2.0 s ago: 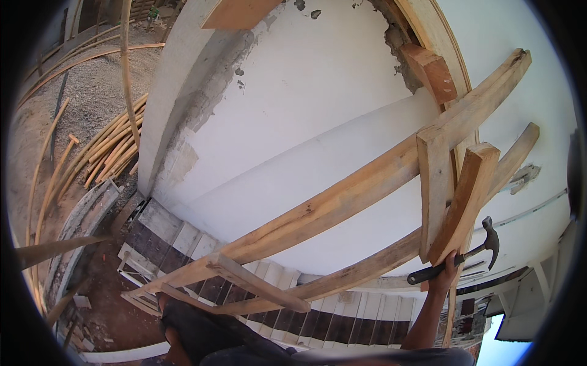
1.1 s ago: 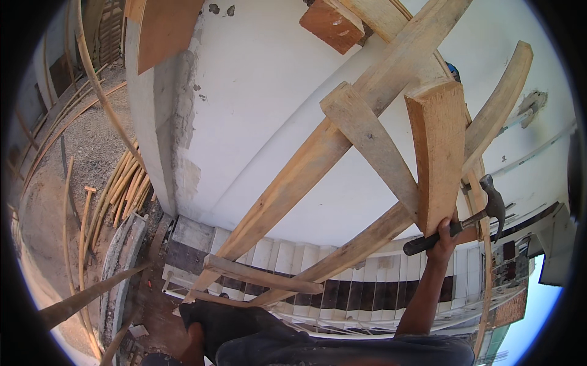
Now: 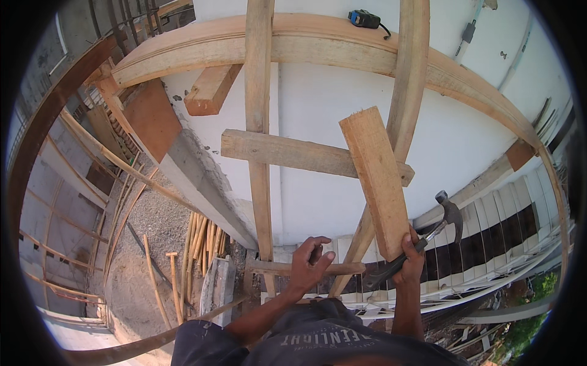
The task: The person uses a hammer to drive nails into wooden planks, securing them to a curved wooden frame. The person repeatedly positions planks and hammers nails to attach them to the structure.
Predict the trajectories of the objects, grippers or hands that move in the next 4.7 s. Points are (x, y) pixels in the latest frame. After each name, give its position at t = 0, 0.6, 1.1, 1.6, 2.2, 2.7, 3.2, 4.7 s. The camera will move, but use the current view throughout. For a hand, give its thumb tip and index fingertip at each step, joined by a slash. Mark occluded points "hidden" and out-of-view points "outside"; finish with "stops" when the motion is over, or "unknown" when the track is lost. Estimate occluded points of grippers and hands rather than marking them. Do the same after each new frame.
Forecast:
claw hammer with black grip: (425, 241) (368, 278) (330, 259) (316, 215) (332, 135) (327, 91) (325, 84) (326, 127)
short wooden block: (376, 180) (298, 252) (304, 246) (301, 225) (308, 127) (303, 104) (310, 93) (310, 127)
left hand: (332, 254)/(325, 242) (320, 283)/(306, 267) (298, 256)/(302, 256) (299, 226)/(296, 229) (271, 202)/(251, 197) (269, 199)/(246, 189) (270, 198)/(251, 189) (312, 206)/(303, 177)
right hand: (408, 234)/(400, 221) (343, 285)/(337, 276) (319, 263)/(312, 265) (319, 216)/(288, 214) (323, 137)/(311, 128) (318, 92)/(298, 92) (321, 77)/(300, 74) (329, 124)/(310, 125)

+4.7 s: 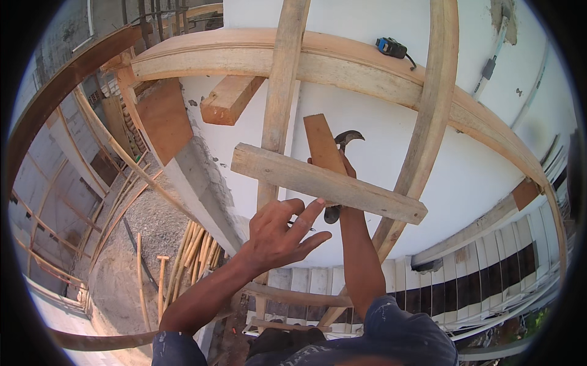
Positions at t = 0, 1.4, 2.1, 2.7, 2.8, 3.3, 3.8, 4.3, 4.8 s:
claw hammer with black grip: (341, 156) (369, 211) (350, 168) (315, 280) (311, 266) (322, 161) (336, 104) (333, 86) (338, 89)
short wooden block: (326, 154) (230, 308) (207, 313) (305, 302) (312, 304) (308, 210) (309, 135) (319, 114) (319, 100)
left hand: (319, 235)/(315, 205) (224, 319)/(202, 310) (208, 316)/(184, 311) (303, 327)/(309, 319) (308, 331)/(318, 327) (285, 284)/(272, 261) (314, 201)/(285, 182) (334, 171)/(302, 155) (338, 139)/(303, 125)
right hand: (345, 153)/(325, 151) (376, 225)/(347, 227) (340, 182)/(328, 197) (323, 286)/(301, 299) (324, 275)/(295, 284) (327, 179)/(304, 174) (330, 106)/(302, 105) (327, 111)/(306, 110) (332, 126)/(312, 125)

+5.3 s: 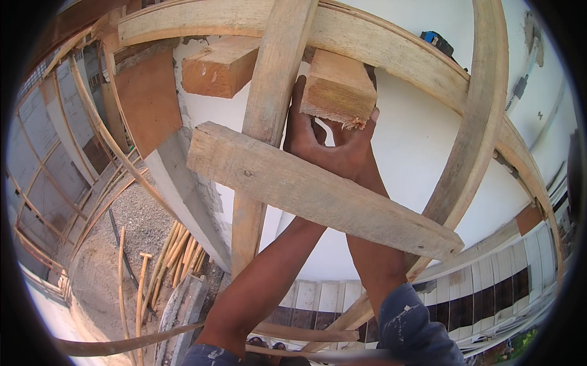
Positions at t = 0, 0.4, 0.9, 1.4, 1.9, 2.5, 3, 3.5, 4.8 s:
claw hammer with black grip: (377, 87) (380, 90) (375, 84) (348, 124) (325, 114) (342, 135) (307, 260) (294, 299) (371, 171)
short wooden block: (338, 84) (326, 87) (311, 84) (335, 75) (340, 74) (333, 76) (329, 75) (347, 74) (339, 164)
left hand: (372, 136)/(326, 110) (369, 117)/(321, 94) (375, 101)/(334, 72) (359, 90)/(325, 68) (354, 87)/(327, 92) (357, 91)/(325, 66) (355, 90)/(318, 58) (359, 81)/(331, 56) (300, 218)/(285, 217)
right hand: (366, 96)/(342, 88) (362, 60)/(339, 49) (354, 57)/(335, 51) (347, 111)/(330, 122) (328, 104)/(308, 115) (332, 130)/(323, 154) (296, 256)/(295, 261) (282, 300)/(285, 303) (368, 147)/(357, 155)

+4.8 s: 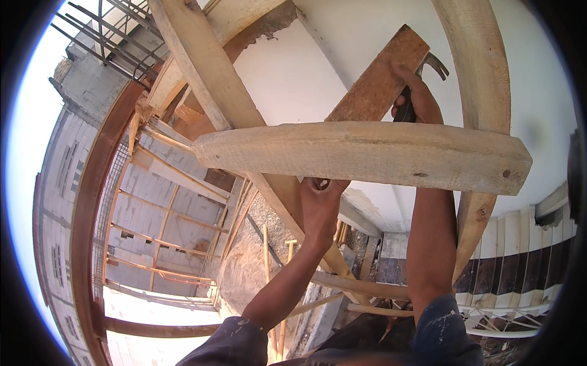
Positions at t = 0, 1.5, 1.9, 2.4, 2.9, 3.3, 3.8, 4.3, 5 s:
claw hammer with black grip: (413, 87) (310, 33) (310, 37) (306, 38) (328, 33) (341, 24) (360, 40) (344, 58) (338, 50)
short wooden block: (367, 96) (263, 37) (258, 42) (261, 38) (261, 55) (283, 53) (269, 53) (266, 36) (265, 33)
left hand: (345, 167)/(337, 170) (282, 47)/(259, 59) (271, 46)/(255, 57) (278, 46)/(283, 63) (286, 41)/(255, 44) (304, 42)/(265, 45) (300, 41)/(271, 45) (288, 37)/(268, 39) (283, 39)/(264, 48)
right hand: (391, 64)/(391, 77) (301, 6)/(292, 13) (296, 9)/(288, 13) (292, 12)/(282, 18) (303, 12)/(296, 17) (315, 9)/(297, 16) (334, 44)/(332, 46) (319, 51)/(318, 63) (294, 37)/(294, 42)

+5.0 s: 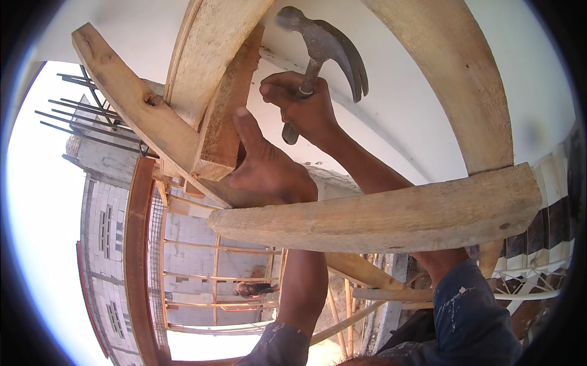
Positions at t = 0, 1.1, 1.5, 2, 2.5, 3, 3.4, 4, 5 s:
claw hammer with black grip: (309, 81) (318, 116) (335, 125) (295, 102) (273, 86) (323, 137) (348, 135) (416, 293) (442, 287)
left hand: (242, 108)/(233, 116) (242, 114)/(240, 121) (244, 121)/(248, 127) (239, 122)/(241, 125) (234, 123)/(246, 125) (245, 117)/(244, 128) (253, 119)/(239, 126) (252, 112)/(236, 119) (249, 108)/(229, 110)
right hand: (259, 88)/(264, 89) (288, 124)/(292, 125) (315, 108)/(321, 113) (275, 62)/(280, 99) (259, 68)/(261, 94) (310, 120)/(313, 141) (326, 116)/(339, 139) (393, 253)/(396, 253) (436, 291)/(436, 293)

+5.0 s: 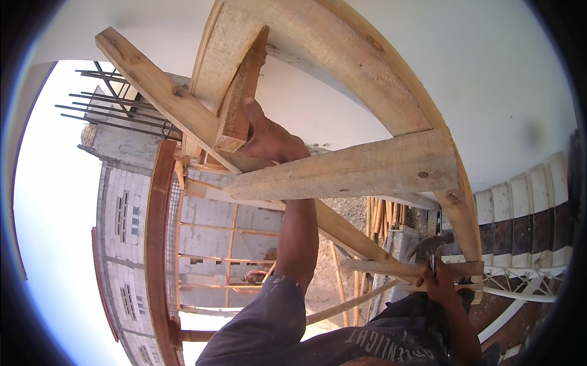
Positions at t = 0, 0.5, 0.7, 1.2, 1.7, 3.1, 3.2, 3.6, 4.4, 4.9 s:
claw hammer with black grip: (432, 265) (436, 264) (437, 262) (439, 281) (506, 278) (538, 165) (538, 165) (537, 160) (533, 150) (534, 151)
short wooden block: (242, 91) (307, 121) (325, 192) (363, 249) (333, 249) (348, 156) (350, 154) (350, 155) (342, 153) (345, 153)
metal nail: hidden hidden hidden hidden hidden (307, 211) (313, 206) (295, 277) (316, 209) (323, 207)
left hand: (256, 98)/(241, 99) (314, 149)/(296, 138) (340, 174)/(336, 181) (332, 262)/(328, 261) (270, 255)/(297, 256) (327, 230)/(298, 238) (319, 221)/(297, 220) (299, 246)/(267, 260) (324, 213)/(301, 231) (325, 214)/(308, 232)
right hand: (425, 268)/(426, 270) (427, 264)/(428, 268) (427, 264)/(430, 263) (422, 277)/(428, 268) (465, 255)/(466, 219) (489, 175)/(493, 96) (493, 173)/(493, 96) (494, 171)/(493, 94) (486, 159)/(500, 119) (489, 168)/(493, 92)

